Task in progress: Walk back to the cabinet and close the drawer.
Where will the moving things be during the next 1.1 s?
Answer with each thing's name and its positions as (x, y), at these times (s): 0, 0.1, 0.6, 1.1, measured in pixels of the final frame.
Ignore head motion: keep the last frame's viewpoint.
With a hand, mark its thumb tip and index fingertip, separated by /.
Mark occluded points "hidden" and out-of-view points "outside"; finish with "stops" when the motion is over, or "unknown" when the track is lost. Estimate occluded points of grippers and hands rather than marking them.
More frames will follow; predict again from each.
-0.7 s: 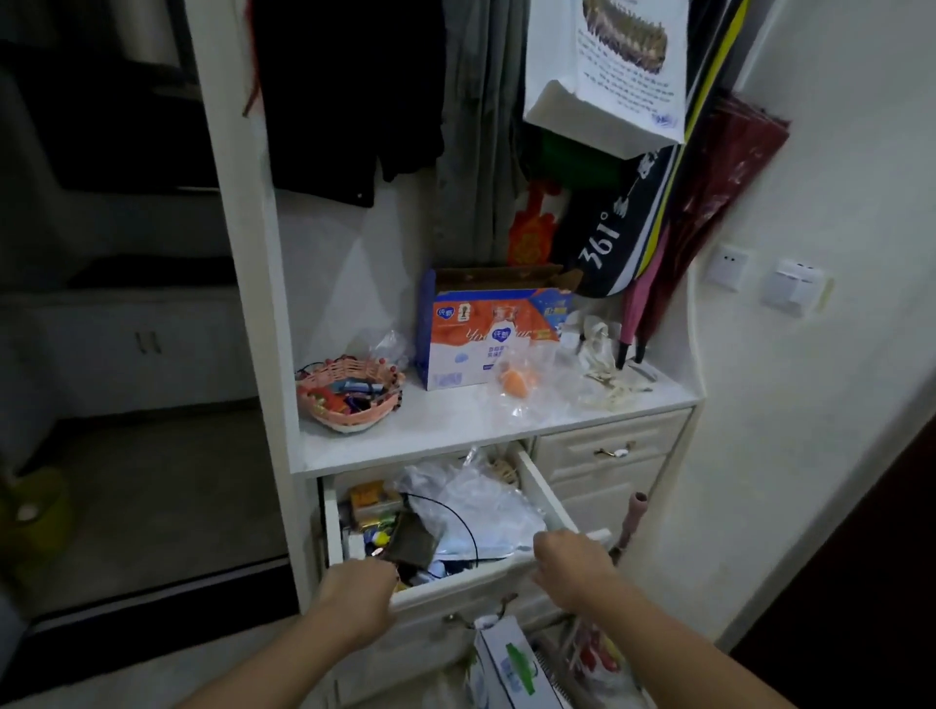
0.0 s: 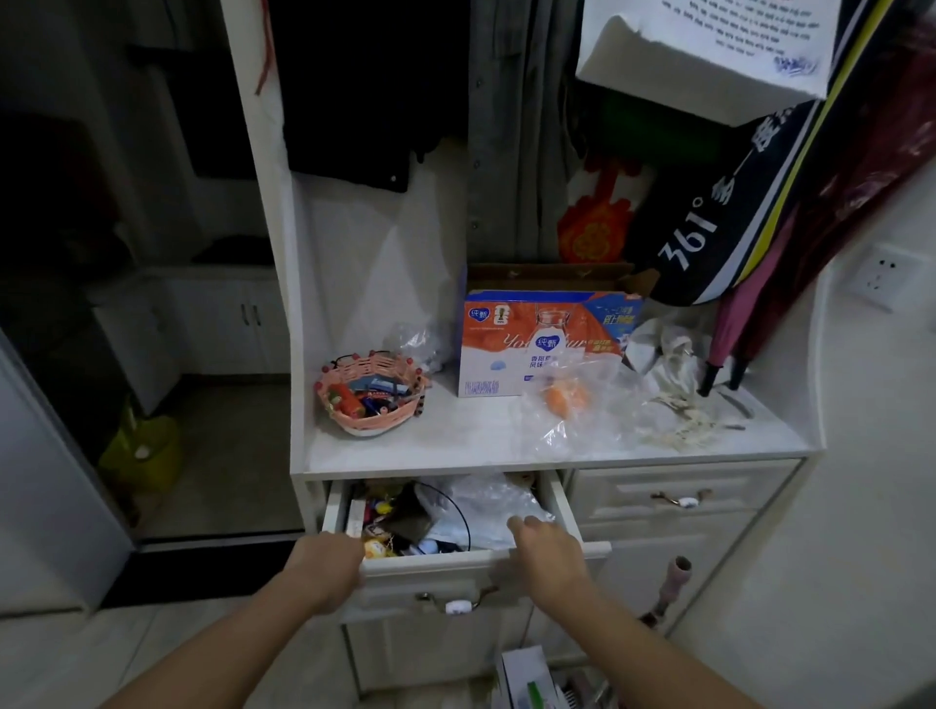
white drawer with ceramic handle: (456, 579) (454, 567) (440, 524) (441, 503)
left hand: (360, 569)/(347, 558) (363, 556)/(350, 545) (364, 515)/(360, 497) (340, 531)/(365, 484)
right hand: (541, 560)/(519, 535) (540, 556)/(501, 486) (521, 518)/(486, 478) (519, 521)/(491, 483)

